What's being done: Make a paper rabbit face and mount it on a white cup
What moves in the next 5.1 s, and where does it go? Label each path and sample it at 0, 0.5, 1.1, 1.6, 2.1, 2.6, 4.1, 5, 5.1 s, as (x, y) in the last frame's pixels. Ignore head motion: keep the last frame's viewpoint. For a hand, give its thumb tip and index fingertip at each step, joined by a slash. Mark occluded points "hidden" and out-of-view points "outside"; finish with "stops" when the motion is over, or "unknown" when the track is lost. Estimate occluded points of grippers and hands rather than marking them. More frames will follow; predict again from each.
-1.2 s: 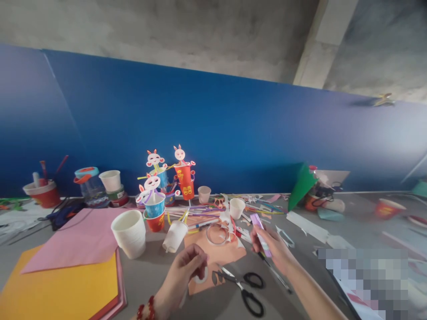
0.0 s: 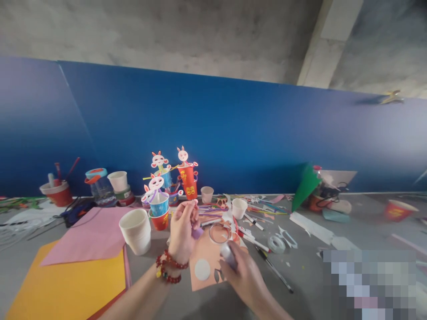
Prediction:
purple and white glue stick: (228, 255) (249, 231) (268, 218) (230, 237) (225, 260) stops
purple glue stick cap: (197, 232) (237, 229) (259, 231) stops
small pink paper cutout: (195, 203) (200, 216) (206, 246) (206, 247) (208, 249) (210, 247) (212, 252) stops
left hand: (201, 201)/(197, 209) (202, 218)/(198, 224) (208, 242)/(206, 251) (207, 243)/(206, 252) (207, 247)/(208, 253) (205, 249)/(211, 250) (210, 251)/(213, 259) (210, 254)/(211, 263) (211, 254)/(210, 263)
right hand: (219, 259)/(221, 255) (235, 232)/(241, 231) (260, 220)/(262, 216) (228, 237)/(228, 234) (222, 264)/(219, 261) (223, 260)/(220, 257) (225, 256)/(224, 256) (222, 260)/(221, 259) (223, 260)/(221, 259)

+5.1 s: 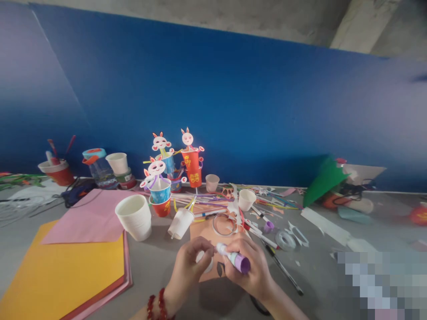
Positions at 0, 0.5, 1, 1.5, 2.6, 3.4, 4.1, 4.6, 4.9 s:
purple and white glue stick: (234, 259) (267, 213) (293, 239) (268, 247) stops
small pink paper cutout: (216, 249) (214, 246) (211, 241) (212, 243) (218, 258) (217, 255) (201, 260) stops
left hand: (214, 248)/(213, 258) (214, 244)/(211, 256) (210, 241)/(209, 250) (210, 242)/(208, 251) (218, 254)/(217, 261) (213, 249)/(215, 258) (195, 281)/(208, 284) (192, 281)/(207, 277) (192, 281)/(205, 278)
right hand: (228, 257)/(226, 257) (272, 214)/(271, 212) (294, 251)/(286, 244) (263, 251)/(265, 248) (228, 256)/(222, 263) (227, 255)/(226, 261) (204, 258)/(209, 255) (203, 258)/(205, 258) (203, 258)/(206, 258)

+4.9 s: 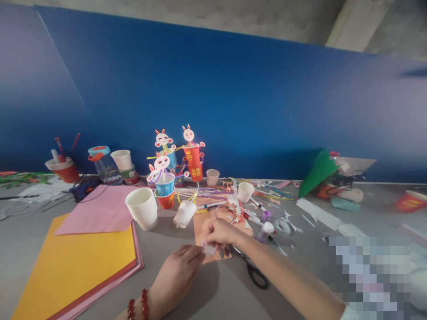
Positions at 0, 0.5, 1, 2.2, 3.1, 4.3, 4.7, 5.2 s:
purple and white glue stick: (266, 232) (266, 232) (266, 232) (266, 232) (266, 232) (266, 232) (239, 233) (224, 241)
small pink paper cutout: hidden hidden hidden (223, 237) (223, 242) (213, 236) stops
left hand: (197, 263)/(208, 260) (197, 263)/(208, 260) (198, 264)/(209, 260) (201, 250)/(204, 253) (223, 239)/(219, 245) (216, 233)/(215, 239) (214, 229)/(209, 236) (208, 236)/(214, 236)
right hand: (206, 244)/(208, 244) (207, 246)/(210, 244) (213, 249)/(203, 248) (228, 243)/(220, 240) (223, 240)/(227, 246) (266, 236)/(270, 226) (243, 240)/(238, 235) (226, 248)/(225, 249)

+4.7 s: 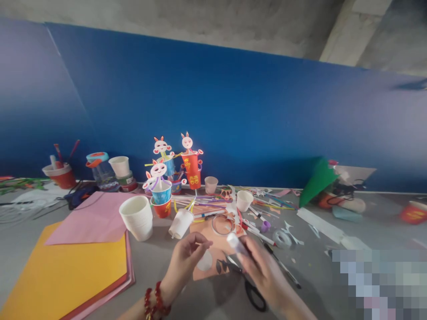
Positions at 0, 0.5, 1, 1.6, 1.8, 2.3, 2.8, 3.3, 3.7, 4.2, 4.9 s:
purple and white glue stick: (238, 246) (223, 255) (226, 254) stops
small pink paper cutout: (210, 243) (211, 245) (217, 244) (219, 243) (219, 244) (220, 243) (221, 241) (221, 242) (220, 242) (218, 244) (216, 244)
left hand: (212, 241)/(207, 249) (205, 249)/(212, 249) (207, 261)/(219, 247) (209, 263)/(222, 245) (210, 263)/(223, 244) (209, 265)/(222, 244) (210, 265)/(222, 244) (209, 264)/(221, 245) (209, 262)/(222, 243) (211, 254)/(218, 246) (210, 251)/(218, 251)
right hand: (242, 254)/(238, 248) (224, 263)/(223, 263) (227, 262)/(224, 261) (228, 262)/(224, 262) (228, 264)/(225, 264) (228, 260)/(227, 263) (228, 259)/(227, 261) (228, 258)/(227, 262) (228, 259)/(228, 263) stops

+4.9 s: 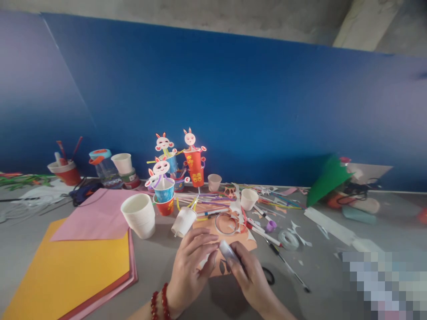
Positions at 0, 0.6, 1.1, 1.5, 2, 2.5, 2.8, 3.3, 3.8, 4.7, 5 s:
purple and white glue stick: (228, 252) (227, 253) (258, 233) (268, 244) stops
small pink paper cutout: (219, 244) (218, 242) (216, 246) (214, 243) (217, 247) (225, 260) (225, 262) (228, 260) (213, 253) stops
left hand: (213, 251)/(220, 251) (211, 251)/(218, 253) (210, 246)/(216, 250) (213, 242)/(214, 250) (212, 244)/(217, 249) (213, 275)/(226, 267) (219, 275)/(229, 269) (208, 260)/(218, 248) (200, 262)/(211, 266) (201, 272)/(210, 269) (201, 272)/(211, 266)
right hand: (228, 258)/(230, 265) (227, 257)/(230, 266) (258, 234)/(256, 228) (267, 248)/(270, 242) (273, 255)/(280, 246) (228, 261)/(232, 269) (229, 265)/(232, 269) (229, 260)/(230, 262) (219, 254)/(217, 256) stops

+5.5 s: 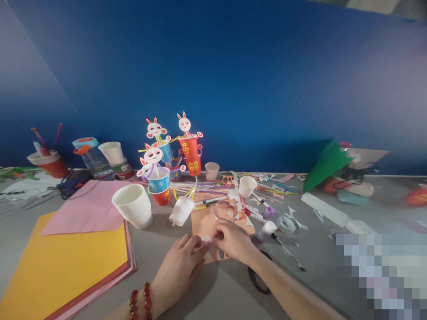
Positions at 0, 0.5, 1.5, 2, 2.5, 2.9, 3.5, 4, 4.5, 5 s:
purple glue stick cap: (269, 212) (269, 212) (269, 212) (269, 212) (269, 212) (269, 212) (285, 213) (276, 219) (273, 220) (270, 221)
left hand: (200, 258)/(213, 248) (199, 258)/(212, 247) (201, 259)/(210, 248) (196, 251)/(199, 259) (199, 253)/(204, 258) (198, 246)/(204, 250) (197, 246)/(204, 249) (196, 247)/(204, 252) stops
right hand: (218, 240)/(216, 242) (217, 240)/(214, 243) (220, 249)/(208, 246) (216, 252)/(209, 245) (292, 222)/(291, 216) (282, 230)/(277, 222) (280, 217)/(278, 215) (272, 223)/(270, 220) (273, 225)/(270, 223) (267, 232)/(266, 222)

